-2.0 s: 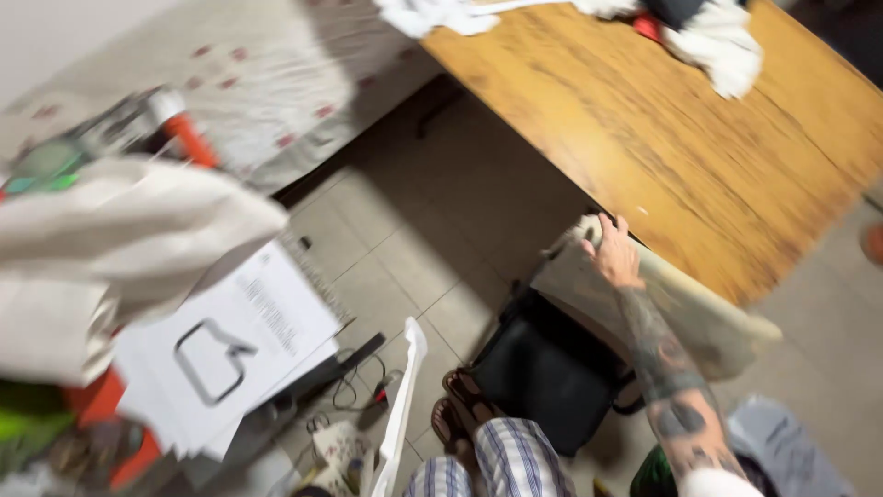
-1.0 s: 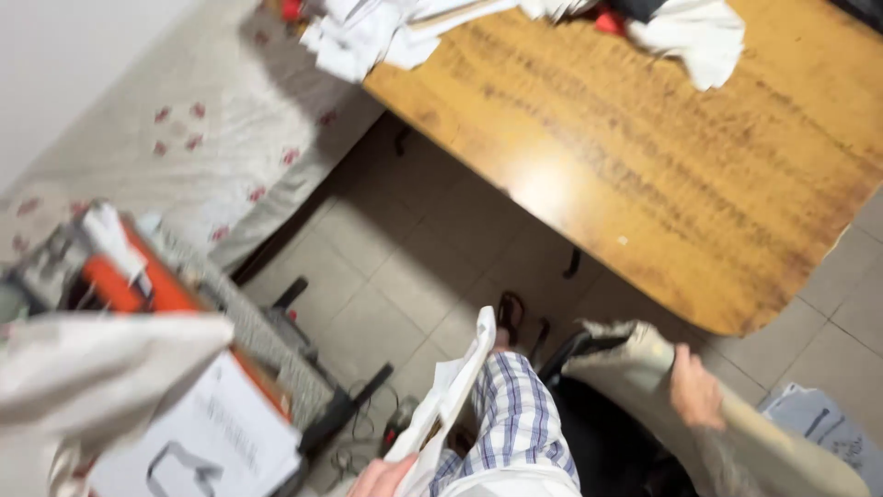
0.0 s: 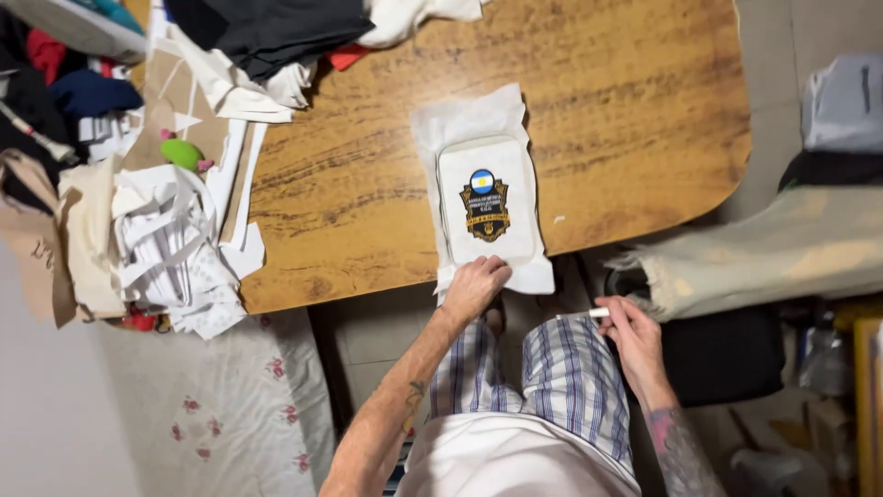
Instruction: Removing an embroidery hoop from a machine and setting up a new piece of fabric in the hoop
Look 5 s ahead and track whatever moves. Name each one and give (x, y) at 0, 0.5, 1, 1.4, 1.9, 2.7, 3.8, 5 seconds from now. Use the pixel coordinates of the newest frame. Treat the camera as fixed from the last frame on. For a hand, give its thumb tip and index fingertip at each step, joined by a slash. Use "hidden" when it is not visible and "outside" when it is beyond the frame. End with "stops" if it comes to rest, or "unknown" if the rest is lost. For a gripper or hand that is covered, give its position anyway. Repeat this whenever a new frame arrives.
small white screwdriver: (590, 313) (548, 293) (541, 280) (538, 281) (535, 281) (539, 286) (531, 283) (533, 281)
left hand: (504, 277)/(504, 274) (512, 260)/(510, 257) (502, 282)/(503, 269) stops
right hand: (611, 299)/(599, 298) (560, 296)/(558, 289) (560, 278)/(553, 276) (554, 279)/(548, 276) (549, 279)/(543, 276) (548, 292)/(544, 284) (546, 283)/(537, 282) (546, 280)/(538, 280)

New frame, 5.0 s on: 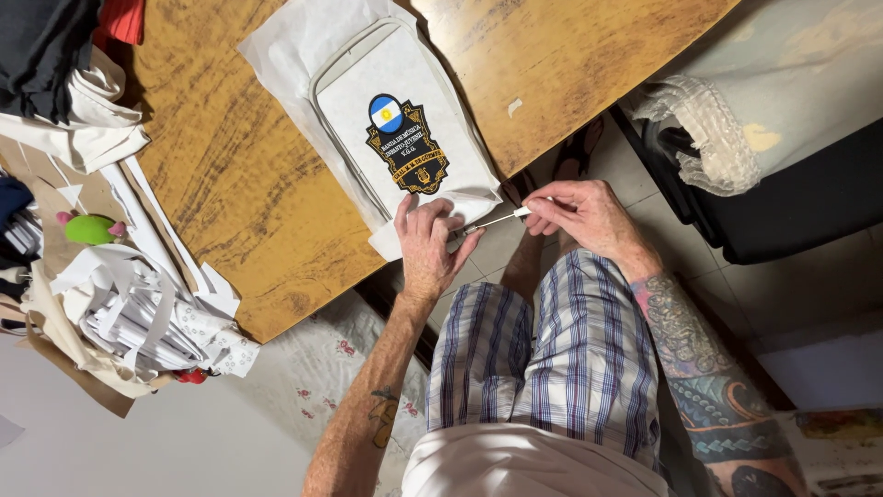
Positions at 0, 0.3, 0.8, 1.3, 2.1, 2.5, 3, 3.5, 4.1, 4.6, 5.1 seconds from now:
white fabric with embroidered badge: (379, 124) (380, 123) (383, 129) (386, 124) (401, 116) stops
outer embroidery hoop ring with screw: (395, 127) (393, 126) (390, 129) (398, 128) (410, 126) stops
right hand: (531, 207)/(523, 208) (526, 201)/(520, 210) (521, 196)/(527, 215) (524, 206)/(527, 222) (516, 209)/(526, 224) (517, 224)/(518, 231) (504, 216)/(517, 237) (494, 234)/(505, 214) (497, 233)/(509, 225) (507, 230)/(510, 212) (507, 231)/(512, 214)

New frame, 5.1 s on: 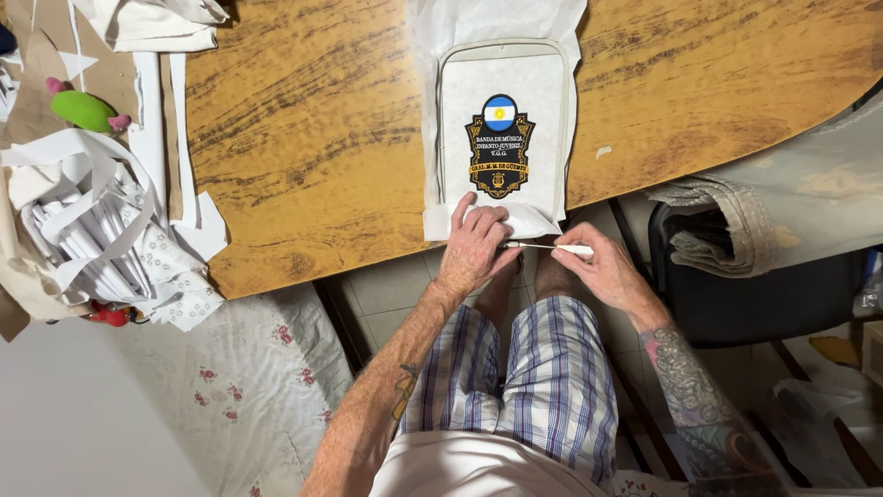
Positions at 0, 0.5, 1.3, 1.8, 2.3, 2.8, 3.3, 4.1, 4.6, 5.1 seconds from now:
white fabric with embroidered badge: (498, 120) (500, 119) (499, 118) (486, 136) (498, 163) (489, 152) (489, 149) (511, 99) (531, 80) outside
inner embroidery hoop ring: (501, 128) (503, 128) (501, 128) (482, 153) (499, 171) (493, 160) (496, 150) (509, 99) (449, 125) (265, 183)
outer embroidery hoop ring with screw: (501, 135) (503, 135) (501, 135) (483, 156) (500, 174) (494, 163) (490, 155) (459, 153) (454, 161) (454, 161)
small white screwdriver: (557, 248) (556, 247) (553, 248) (579, 241) (587, 254) (594, 240) (599, 221) (615, 201) (619, 196) outside
left hand: (527, 247)/(507, 233) (527, 246)/(508, 234) (519, 245)/(512, 225) (441, 233)/(411, 205) (450, 244)/(425, 228) (434, 225)/(440, 223) (427, 221)/(435, 221) (420, 217)/(397, 201) (422, 191)/(419, 159) (317, 217)/(309, 211)
right hand: (552, 254)/(557, 242) (556, 246)/(560, 254) (552, 255)/(554, 242) (544, 223)/(548, 225) (555, 242)/(552, 237) (565, 226)/(573, 219) (562, 215)/(574, 209) (575, 174)/(584, 166) (583, 167)/(593, 154) outside

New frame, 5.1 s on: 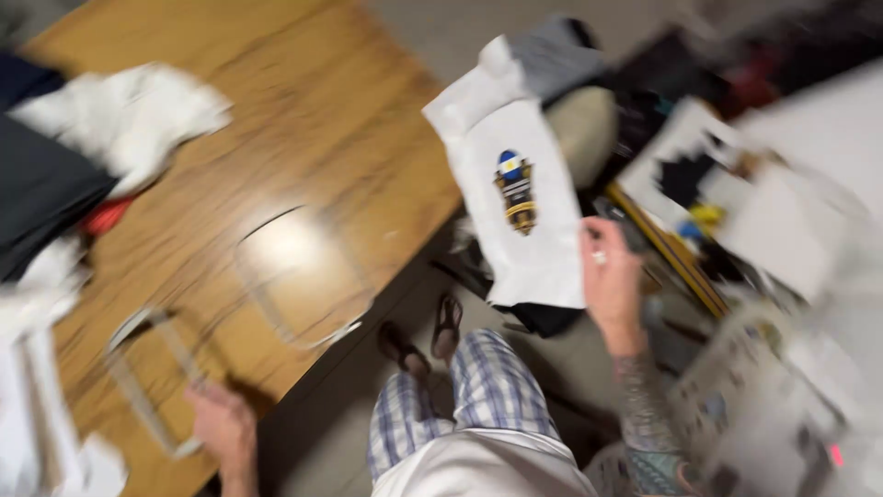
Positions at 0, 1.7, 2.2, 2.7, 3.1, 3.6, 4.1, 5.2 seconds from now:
white fabric with embroidered badge: (510, 186) hidden hidden (603, 256) (656, 188) (663, 161) (671, 174) (706, 125)
small white screwdriver: (597, 254) hidden hidden hidden hidden hidden hidden (760, 212)
bunch of black and white fabric scraps: (686, 168) (686, 168) (683, 173) (680, 181) (731, 159) (770, 171) (814, 186) (724, 160)
right hand: (585, 238)/(586, 225) (715, 165)/(740, 157) (690, 168)/(706, 150) (691, 180)/(703, 180) (747, 167)/(744, 158) unknown

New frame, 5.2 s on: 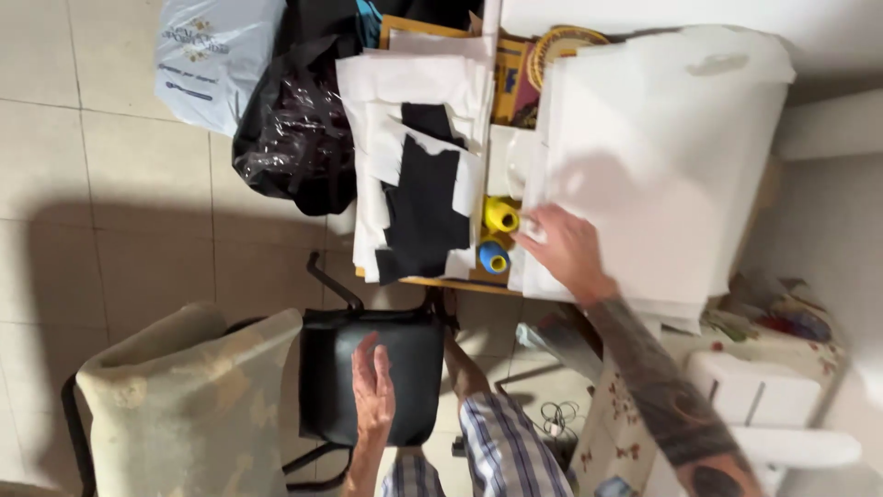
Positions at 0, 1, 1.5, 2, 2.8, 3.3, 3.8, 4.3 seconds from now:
small white screwdriver: (531, 225) (590, 274) (647, 294) outside outside (93, 492) outside outside
blank white stabilizer sheet: (662, 166) (662, 166) (681, 166) (268, 379) (170, 455) (160, 458) (168, 434) (128, 464)
left hand: (377, 351)/(375, 337) (388, 431)/(389, 420) outside outside outside outside outside outside
right hand: (515, 234)/(522, 216) (574, 273)/(578, 255) (620, 299)/(620, 287) outside outside outside/(99, 485) outside outside

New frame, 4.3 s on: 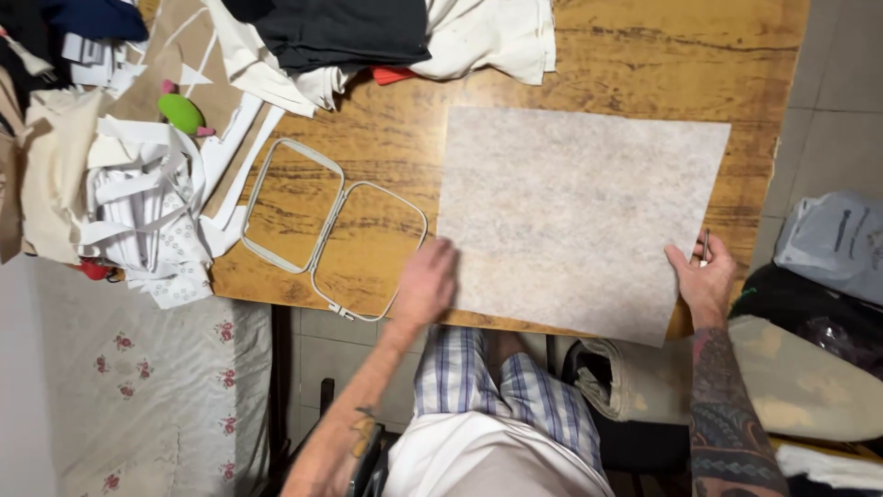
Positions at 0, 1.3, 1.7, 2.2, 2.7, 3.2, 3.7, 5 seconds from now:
small white screwdriver: (705, 248) (599, 247) (605, 268) (589, 270) stops
blank white stabilizer sheet: (577, 218) (536, 214) (532, 214) (533, 209) stops
left hand: (450, 273)/(455, 249) (495, 253)/(482, 240) (492, 255)/(461, 218) (487, 250)/(463, 217) (478, 248)/(462, 217) (471, 243)/(458, 218) stops
right hand: (670, 247)/(688, 237) (560, 249)/(583, 240) (567, 272)/(594, 255) (554, 267)/(585, 258) (564, 266)/(580, 259) (562, 266)/(581, 259) (564, 262)/(574, 264) (559, 262)/(577, 267)

